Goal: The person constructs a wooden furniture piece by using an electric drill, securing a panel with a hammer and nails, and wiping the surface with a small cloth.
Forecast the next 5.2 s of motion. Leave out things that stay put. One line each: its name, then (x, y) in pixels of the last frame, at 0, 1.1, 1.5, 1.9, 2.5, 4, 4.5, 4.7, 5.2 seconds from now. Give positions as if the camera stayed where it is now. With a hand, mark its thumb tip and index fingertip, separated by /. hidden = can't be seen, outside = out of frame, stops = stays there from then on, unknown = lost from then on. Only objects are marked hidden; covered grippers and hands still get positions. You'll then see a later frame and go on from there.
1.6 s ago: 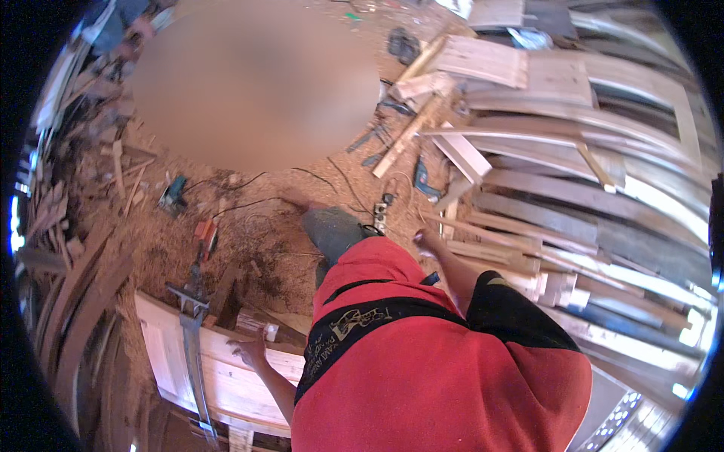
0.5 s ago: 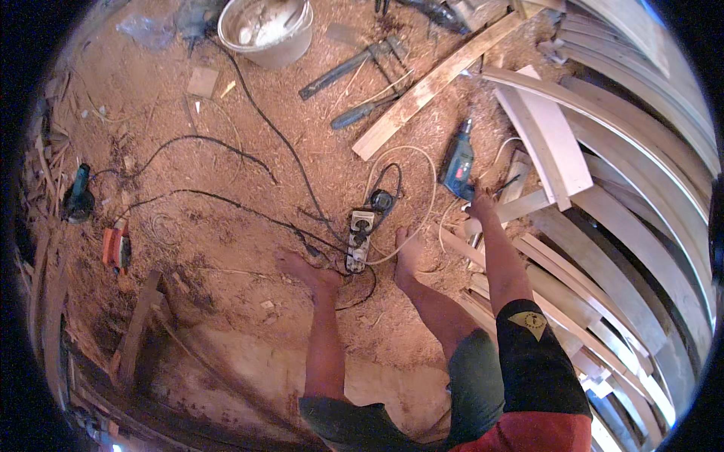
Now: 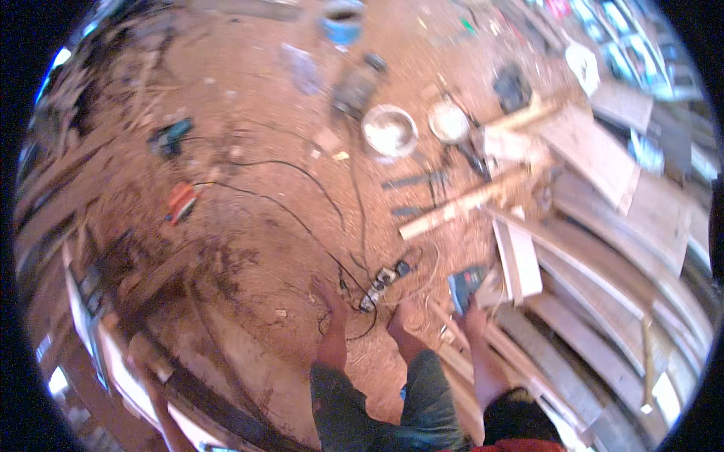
blue electric drill: (465, 285) (95, 95) (48, 217) (53, 256) (49, 284) (57, 290) (58, 289) (61, 289) (65, 288)
left hand: (174, 332)/(151, 331) (166, 361)/(153, 364) (161, 364)/(163, 366) (89, 364)/(100, 361) unknown
right hand: (455, 319)/(472, 299) (51, 185)/(58, 179) unknown

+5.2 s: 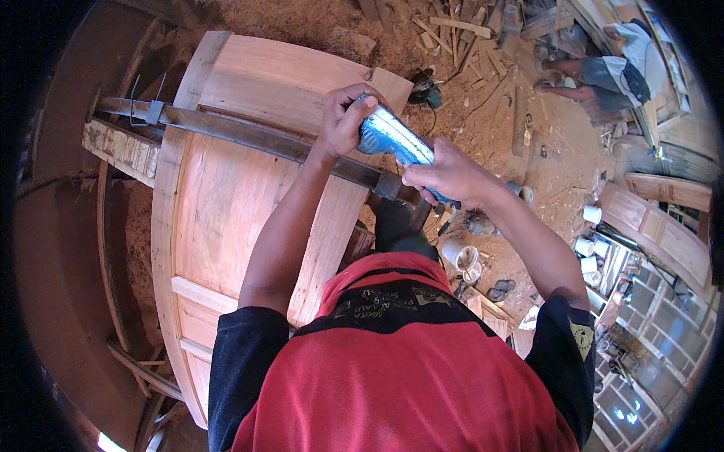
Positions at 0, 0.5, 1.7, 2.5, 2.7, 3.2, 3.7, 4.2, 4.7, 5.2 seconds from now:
blue electric drill: (394, 138) (388, 141) (423, 77) (419, 74) (419, 73) (413, 74) (412, 77) (404, 87) (451, 48) (169, 46)
left hand: (374, 100)/(385, 110) (369, 106)/(377, 115) (393, 32)/(404, 45) (388, 30)/(403, 44) (387, 30)/(403, 43) (382, 37)/(397, 49) (382, 38)/(394, 48) (378, 56)/(392, 66) outside/(405, 18) (132, 45)/(144, 38)
right hand: (403, 180)/(411, 174) (401, 175)/(413, 179) (440, 109)/(448, 121) (439, 106)/(433, 106) (435, 103)/(435, 107) (430, 109)/(433, 110) (427, 109)/(433, 112) (419, 115)/(432, 125) (479, 92)/(470, 91) (164, 55)/(182, 55)

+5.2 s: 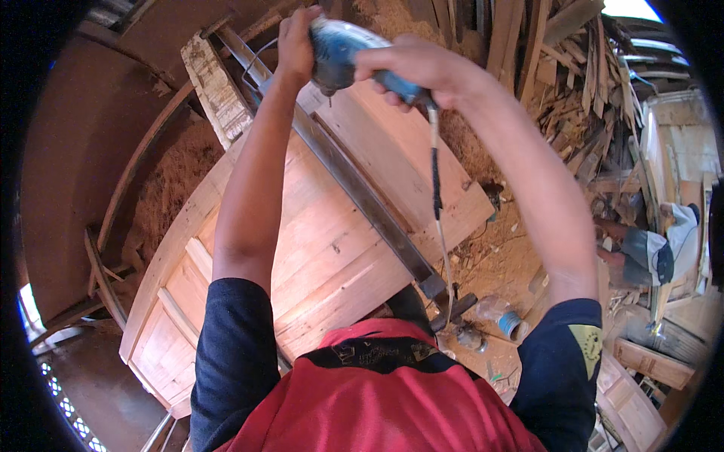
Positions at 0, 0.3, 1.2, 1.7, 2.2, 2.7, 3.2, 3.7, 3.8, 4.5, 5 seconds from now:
blue electric drill: (348, 54) (319, 55) (316, 56) (314, 61) (316, 73) (313, 64) (357, 29) (353, 30) (350, 32) (356, 37) (356, 51)
left hand: (310, 15)/(320, 17) (284, 22)/(303, 29) (282, 29)/(302, 33) (281, 36)/(303, 40) (286, 51)/(309, 54) (278, 36)/(300, 41) outside/(338, 8) (317, 3)/(327, 8) (317, 5)/(325, 10) (319, 12)/(331, 19) (329, 29)/(337, 32)
right hand: (354, 72)/(365, 85) (318, 66)/(331, 73) (315, 70)/(331, 75) (316, 75)/(330, 78) (321, 86)/(331, 88) (317, 71)/(331, 78) (360, 33)/(375, 43) (360, 36)/(374, 45) (358, 39)/(373, 47) (364, 40)/(377, 47) (363, 59)/(374, 66)

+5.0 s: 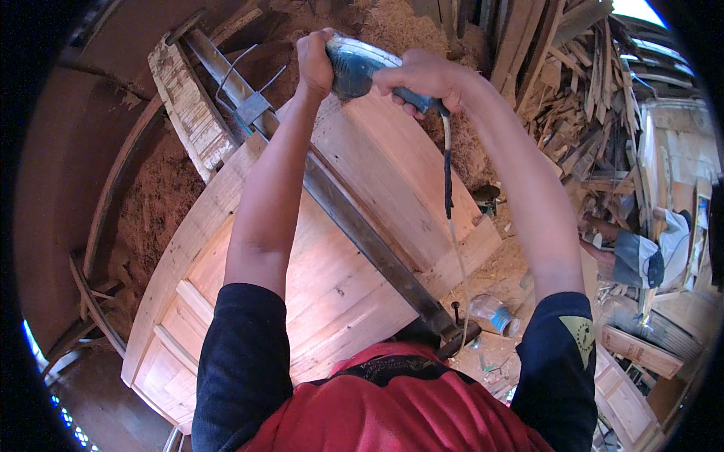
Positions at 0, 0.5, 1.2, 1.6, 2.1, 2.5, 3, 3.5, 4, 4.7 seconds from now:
blue electric drill: (360, 67) (364, 46) (287, 301) (291, 287) (291, 293) stops
square-headed mallet with dark handle: hidden hidden (278, 394) (274, 381) (260, 363) stops
left hand: (324, 35)/(333, 36) outside/(342, 10) (226, 350)/(231, 336) (294, 377)/(272, 378) (258, 345)/(241, 350) (342, 343)/(333, 327) (346, 333)/(344, 319) (335, 322)/(334, 312) (392, 349)/(385, 337) (388, 363)/(378, 354)
right hand: (375, 88)/(388, 97) (374, 64)/(393, 78) (338, 339)/(314, 302) (335, 323)/(318, 299) (446, 360)/(452, 358) (392, 408)/(394, 406) (355, 406)/(359, 404) (403, 391)/(405, 388) (483, 322)/(485, 321) (471, 317)/(469, 316)

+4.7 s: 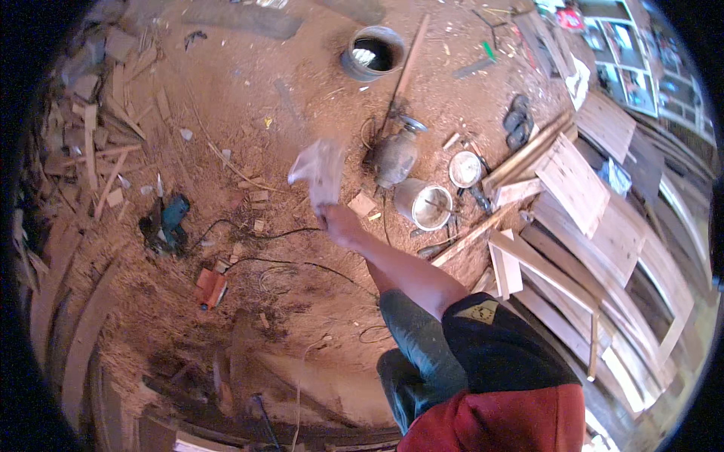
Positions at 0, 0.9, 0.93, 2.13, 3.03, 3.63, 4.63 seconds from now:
clear plastic bag of pegs: (319, 169) (343, 365) (344, 363) (441, 313) (452, 340) outside outside
claw hammer with orange and black handle: (472, 147) (472, 147) (472, 147) (466, 151) (449, 193) (421, 253) (213, 413)
left hand: (361, 405)/(352, 405) (326, 382)/(325, 375) (326, 382)/(325, 375) (454, 342)/(446, 347) (433, 371)/(427, 367) outside outside
right hand: (323, 218)/(325, 215) (433, 351)/(428, 337) (445, 338)/(440, 326) (463, 151)/(466, 146) (522, 235)/(522, 234) (422, 276)/(431, 266) (238, 422)/(242, 416)

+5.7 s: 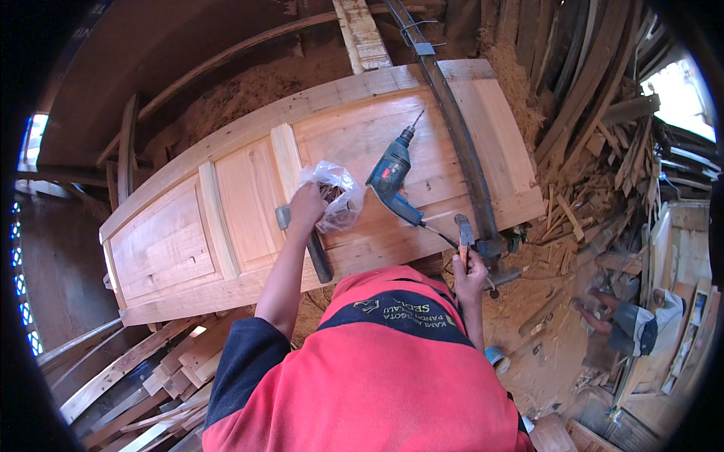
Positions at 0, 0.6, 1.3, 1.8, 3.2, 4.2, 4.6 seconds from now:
claw hammer with orange and black handle: (464, 244) (481, 238) (483, 238) (459, 235) (511, 193) (502, 189) (535, 208)
handful of small wooden pegs: hidden hidden hidden (308, 204) (409, 242) (488, 201) (483, 201)
left hand: (319, 196)/(315, 190) (313, 198)/(317, 191) (308, 187)/(301, 189) (308, 205)/(314, 210) (421, 239)/(425, 241) (489, 207)/(495, 196) (484, 203)/(491, 195)
right hand: (457, 257)/(459, 251) (476, 250)/(477, 248) (477, 249)/(478, 250) (451, 244)/(458, 242) (502, 200)/(509, 198) (496, 200)/(505, 198) (530, 221)/(524, 230)

